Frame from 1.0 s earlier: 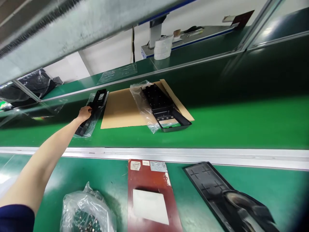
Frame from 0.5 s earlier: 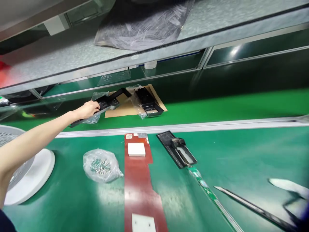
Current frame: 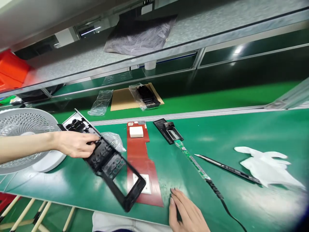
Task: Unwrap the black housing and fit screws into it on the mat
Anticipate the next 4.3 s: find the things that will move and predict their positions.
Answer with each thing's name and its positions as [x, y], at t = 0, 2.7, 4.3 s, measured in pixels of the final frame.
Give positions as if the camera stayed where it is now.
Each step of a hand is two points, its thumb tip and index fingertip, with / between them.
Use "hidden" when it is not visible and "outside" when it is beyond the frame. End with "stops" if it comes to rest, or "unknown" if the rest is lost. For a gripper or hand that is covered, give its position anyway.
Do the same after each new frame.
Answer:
black plastic housing: [104, 161] [80, 166] [128, 147]
empty clear plastic wrapping bag: [100, 103] [79, 98] [72, 155]
left hand: [90, 148]/[88, 150] [47, 68]/[53, 73] [107, 185]/[110, 181]
right hand: [175, 197]/[171, 195] [77, 152]/[78, 151] [137, 146]/[136, 141]

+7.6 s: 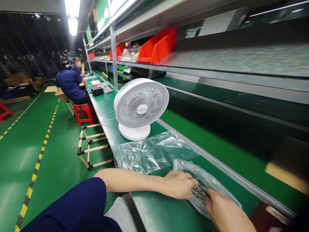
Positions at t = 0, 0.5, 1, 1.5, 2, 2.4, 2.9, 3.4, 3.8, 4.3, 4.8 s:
small metal screw: hidden hidden hidden hidden hidden hidden hidden [211, 217] outside outside outside
left hand: [193, 190]/[195, 188] [194, 198]/[194, 199] [201, 214]/[200, 214] [205, 213]/[199, 210] [209, 210]/[202, 204] [207, 209]/[196, 206] [205, 208]/[198, 209] [211, 218]/[214, 220] outside outside outside
right hand: [211, 196]/[206, 203] outside unknown

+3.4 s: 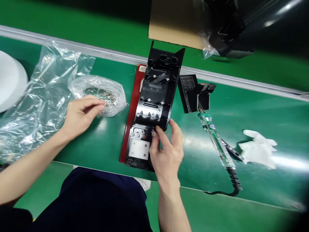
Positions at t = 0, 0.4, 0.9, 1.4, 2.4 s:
small metal screw: [104, 105] [122, 149] [136, 157] [146, 131] hidden
left hand: [105, 106]/[107, 105] [123, 150]/[122, 146] [137, 155]/[133, 153] [143, 130]/[147, 131] [140, 131]/[144, 125]
right hand: [159, 131]/[157, 128] [178, 157]/[178, 156] [182, 163]/[181, 162] [178, 160]/[178, 160] [179, 159]/[180, 161]

